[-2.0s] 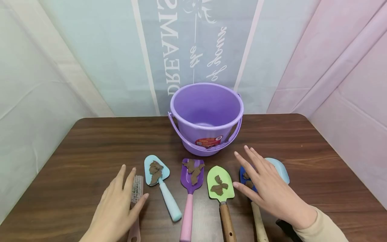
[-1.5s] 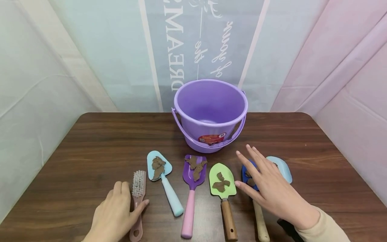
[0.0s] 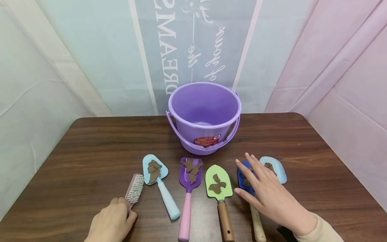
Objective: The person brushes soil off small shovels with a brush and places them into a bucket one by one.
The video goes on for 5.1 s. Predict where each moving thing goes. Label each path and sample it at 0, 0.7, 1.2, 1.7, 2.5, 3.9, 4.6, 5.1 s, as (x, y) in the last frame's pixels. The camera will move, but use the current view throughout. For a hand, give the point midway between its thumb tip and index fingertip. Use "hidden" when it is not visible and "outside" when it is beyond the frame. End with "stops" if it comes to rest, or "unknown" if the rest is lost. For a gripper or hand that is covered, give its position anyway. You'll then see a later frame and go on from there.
pink scrub brush with white bristles: (131, 200) (129, 182) (138, 179) (139, 180) (139, 181) (141, 182) (145, 185) (152, 187)
light blue shovel with rounded square blade: (281, 177) (281, 177) (281, 177) (281, 177) (277, 186) (277, 187) (269, 188) (251, 189)
left hand: (129, 216) (123, 196) (132, 193) (132, 195) (132, 196) (133, 198) (138, 200) (150, 200)
right hand: (240, 178) (249, 184) (263, 184) (277, 192) (285, 203) (288, 199) (278, 200) (261, 202)

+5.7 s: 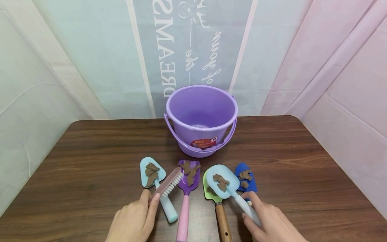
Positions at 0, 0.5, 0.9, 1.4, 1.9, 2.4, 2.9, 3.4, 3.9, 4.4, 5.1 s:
pink scrub brush with white bristles: (163, 190) (177, 193) (195, 198) (203, 200) (196, 196) (185, 189) (174, 182) (176, 184) (198, 200) (197, 201) (186, 191)
light blue shovel with rounded square blade: (233, 194) (229, 197) (225, 199) (224, 201) (221, 201) (220, 202) (220, 201) (221, 201) (221, 202) stops
left hand: (156, 202) (175, 203) (192, 207) (200, 210) (192, 206) (182, 200) (171, 194) (174, 196) (194, 211) (194, 212) (182, 202)
right hand: (244, 209) (238, 209) (235, 211) (233, 216) (232, 219) (232, 220) (233, 222) (234, 221) (234, 222) (233, 223) (234, 225)

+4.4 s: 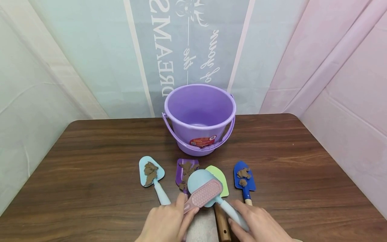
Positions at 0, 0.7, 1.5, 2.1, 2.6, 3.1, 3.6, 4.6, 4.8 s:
pink scrub brush with white bristles: (196, 200) (185, 190) (171, 183) (200, 201) (200, 202) (195, 198) (186, 191) (173, 183) (172, 183)
left hand: (192, 210) (181, 201) (168, 194) (195, 211) (197, 212) (192, 207) (183, 200) (170, 194) (169, 194)

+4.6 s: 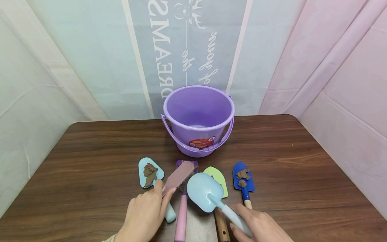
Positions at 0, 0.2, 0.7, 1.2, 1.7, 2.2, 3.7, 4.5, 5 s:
pink scrub brush with white bristles: (172, 184) (171, 184) (177, 188) (200, 213) (203, 215) (195, 209) (195, 208) (205, 218) (187, 199)
left hand: (170, 194) (168, 195) (174, 201) (194, 223) (197, 229) (190, 225) (191, 223) (200, 231) (185, 215)

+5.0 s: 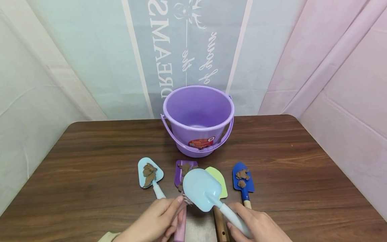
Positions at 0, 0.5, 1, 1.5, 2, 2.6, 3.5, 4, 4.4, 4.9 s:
pink scrub brush with white bristles: (187, 200) (175, 186) (178, 188) (200, 214) (187, 204) (174, 187) (170, 197) (177, 209) (174, 211) (173, 212)
light blue shovel with rounded square blade: (219, 204) (219, 205) (219, 205) (216, 205) (218, 205) (219, 204) (221, 204) (224, 193) (226, 180) (226, 167)
left hand: (184, 215) (172, 203) (178, 208) (194, 226) (186, 218) (171, 205) (165, 216) (169, 225) (167, 228) (165, 228)
right hand: (229, 221) (229, 222) (229, 221) (227, 221) (229, 221) (231, 221) (232, 221) (236, 209) (239, 199) (240, 184)

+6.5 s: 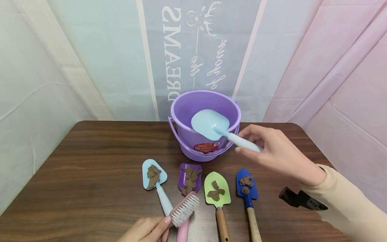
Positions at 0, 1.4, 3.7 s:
light blue shovel with rounded square blade: (226, 134) (210, 115) (200, 131)
right hand: (240, 147) (220, 120) (211, 135)

